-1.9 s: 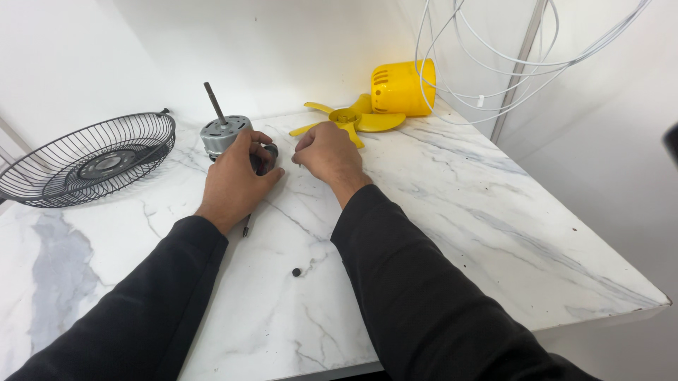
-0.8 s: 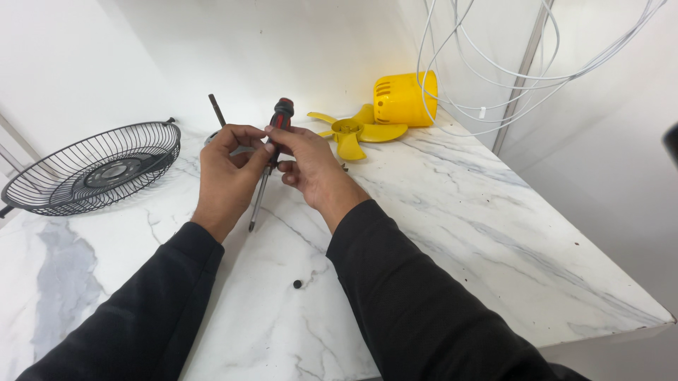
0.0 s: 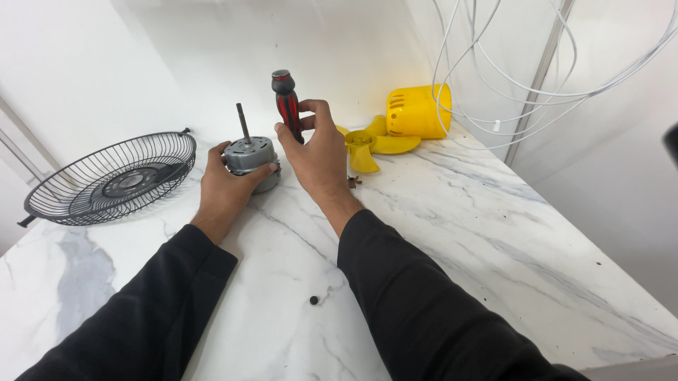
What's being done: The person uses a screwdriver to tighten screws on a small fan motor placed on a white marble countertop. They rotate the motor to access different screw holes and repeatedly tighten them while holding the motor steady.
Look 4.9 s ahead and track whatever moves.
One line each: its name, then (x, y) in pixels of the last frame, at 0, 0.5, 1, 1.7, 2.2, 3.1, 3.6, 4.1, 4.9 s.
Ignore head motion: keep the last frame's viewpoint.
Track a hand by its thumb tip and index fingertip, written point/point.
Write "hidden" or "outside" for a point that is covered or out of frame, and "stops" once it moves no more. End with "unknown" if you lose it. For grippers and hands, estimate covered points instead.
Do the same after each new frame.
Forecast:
red and black screwdriver: (290, 119) (320, 114) (344, 109) (351, 131) (343, 131) (335, 126) (333, 124) (329, 130) (328, 139)
grey metal fan motor: (252, 162) (257, 164) (260, 160) (266, 169) (272, 167) (275, 168) (271, 166) stops
left hand: (273, 169)/(226, 147) (279, 174)/(232, 148) (274, 175)/(226, 137) (277, 181)/(236, 142) (279, 179)/(243, 136) stops
right hand: (276, 124)/(296, 109) (298, 113)/(308, 110) (325, 93)/(324, 101) (349, 113)/(339, 121) (342, 112)/(335, 121) (321, 114)/(339, 110) (321, 116)/(318, 119) (315, 120)/(320, 121) (316, 126)/(324, 124)

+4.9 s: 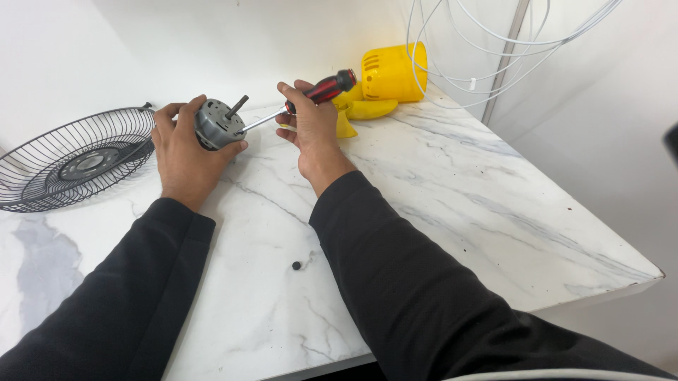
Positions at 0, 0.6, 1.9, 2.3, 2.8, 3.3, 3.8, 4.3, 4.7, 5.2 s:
red and black screwdriver: (298, 103) (296, 108) (285, 116) stops
left hand: (244, 151)/(202, 103) (242, 151)/(205, 103) (228, 149)/(196, 107) (228, 151)/(222, 134) stops
right hand: (282, 87)/(293, 87) (283, 92)/(294, 94) (265, 105)/(282, 105) (271, 111)/(296, 101) (268, 105)/(298, 106) (281, 90)/(288, 94) (283, 89)/(289, 100) (293, 89)/(294, 107) (295, 90)/(298, 107) (292, 89)/(291, 106)

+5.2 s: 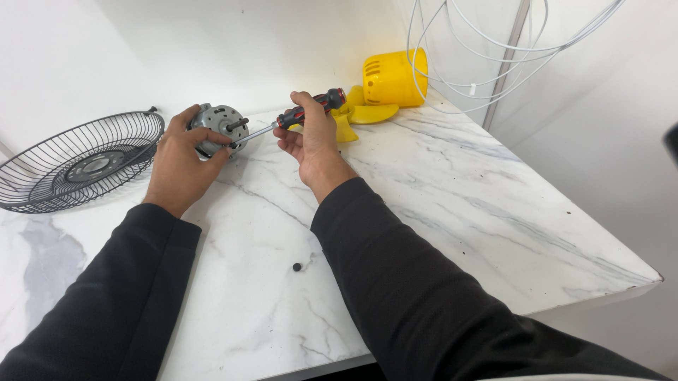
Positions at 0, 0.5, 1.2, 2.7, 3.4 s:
red and black screwdriver: (289, 119) (288, 117) (285, 113) (312, 113) (271, 135)
right hand: (294, 94)/(293, 110) (294, 92)/(292, 107) (286, 93)/(299, 91) (328, 77)/(316, 95) (255, 144)/(259, 129)

